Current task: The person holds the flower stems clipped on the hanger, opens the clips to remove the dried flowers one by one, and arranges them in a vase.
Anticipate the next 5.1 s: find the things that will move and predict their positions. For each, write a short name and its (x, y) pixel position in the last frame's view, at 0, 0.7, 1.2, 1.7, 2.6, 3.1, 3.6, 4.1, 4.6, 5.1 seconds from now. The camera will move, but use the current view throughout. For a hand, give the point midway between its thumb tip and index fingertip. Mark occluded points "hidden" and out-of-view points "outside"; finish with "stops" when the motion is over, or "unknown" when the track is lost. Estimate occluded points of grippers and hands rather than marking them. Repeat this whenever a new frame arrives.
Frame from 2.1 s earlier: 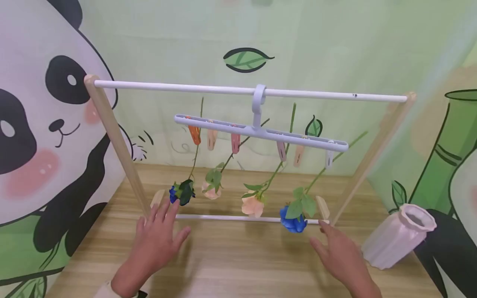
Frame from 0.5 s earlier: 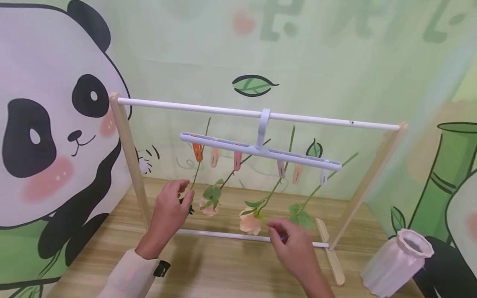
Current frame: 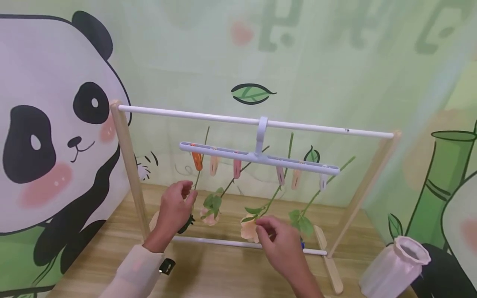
blue rose with dark leaves: (195, 187) (195, 186) (197, 184) (197, 183) (193, 188) (176, 237) (151, 228) (151, 229) (194, 198) (195, 198)
left hand: (196, 185) (197, 183) (198, 183) (198, 184) (195, 188) (192, 189) (192, 188) (193, 190) (194, 194) (193, 197)
right hand: (252, 220) (230, 200) (215, 189) (206, 181) (196, 161) (194, 157) (192, 158) stops

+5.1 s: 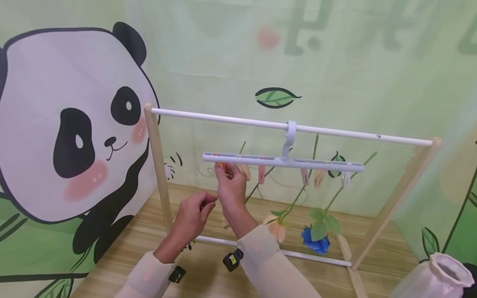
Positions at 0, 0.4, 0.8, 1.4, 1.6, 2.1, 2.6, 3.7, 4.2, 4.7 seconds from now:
blue rose with dark leaves: (217, 199) (216, 200) (215, 202) (214, 207) (213, 208) (208, 215) (204, 220) (178, 236) (187, 244) (193, 244)
orange clip: (222, 167) (224, 190) stops
left hand: (215, 198) (214, 200) (213, 203) (212, 208) (210, 210) (204, 216) (199, 221) (224, 233) (237, 237) (244, 239)
right hand: (216, 162) (220, 170) (218, 174) (216, 179) (216, 181) (214, 188) (220, 191) (251, 224) (246, 237) (250, 237)

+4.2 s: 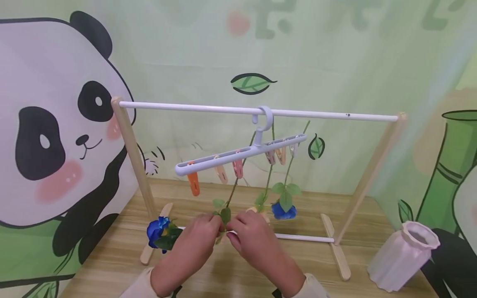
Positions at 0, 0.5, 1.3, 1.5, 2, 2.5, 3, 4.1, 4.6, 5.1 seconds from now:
blue rose with dark leaves: (168, 236) (174, 236) (206, 217) (211, 217) (221, 209) (245, 193) (263, 186) (298, 171) (320, 166) (350, 155)
pale pink rose with dark stem: (227, 208) (227, 208) (227, 208) (227, 208) (227, 208) (227, 208) (227, 208) (238, 182) (238, 179) (234, 178)
left hand: (218, 226) (225, 227) (248, 226) (249, 233) (251, 237) (242, 217) (232, 195) (234, 182) stops
right hand: (227, 225) (231, 224) (254, 221) (258, 221) (262, 217) (276, 213) (286, 211) (310, 201) (325, 197) (344, 189)

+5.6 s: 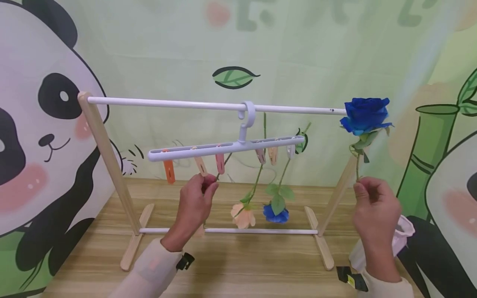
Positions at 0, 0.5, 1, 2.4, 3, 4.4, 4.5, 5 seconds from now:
blue rose with dark leaves: (361, 144) (401, 138) (431, 143) (435, 163) (438, 171) (384, 203) (375, 204) (375, 204)
right hand: (346, 180) (371, 174) (392, 177) (395, 188) (393, 196) (390, 204) (390, 204) (379, 200)

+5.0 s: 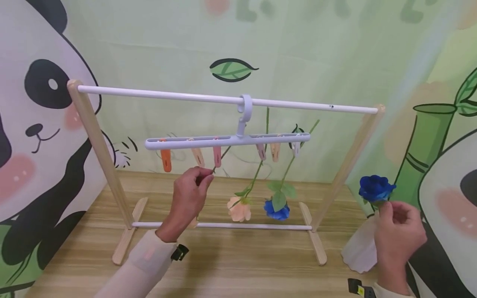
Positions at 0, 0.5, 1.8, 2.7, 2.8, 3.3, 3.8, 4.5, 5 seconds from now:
right hand: (374, 198) (343, 189) (261, 169) (226, 159) (224, 157) (212, 149) stops

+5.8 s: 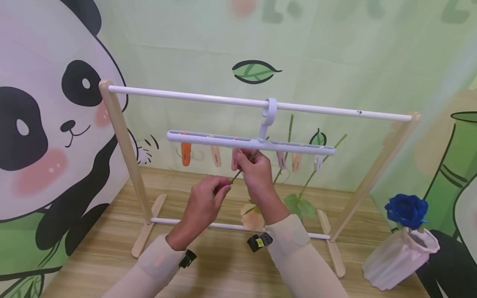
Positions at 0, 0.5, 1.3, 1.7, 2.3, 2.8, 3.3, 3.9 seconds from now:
pale pink rose with dark stem: (230, 182) (229, 182) (226, 189) (227, 189) (229, 196) (190, 199) stops
left hand: (229, 182) (227, 183) (224, 189) (224, 189) (228, 194) (234, 195) (236, 196) (241, 198)
right hand: (232, 149) (232, 151) (247, 159) (256, 162) (243, 184) (240, 193) (241, 196) (243, 197)

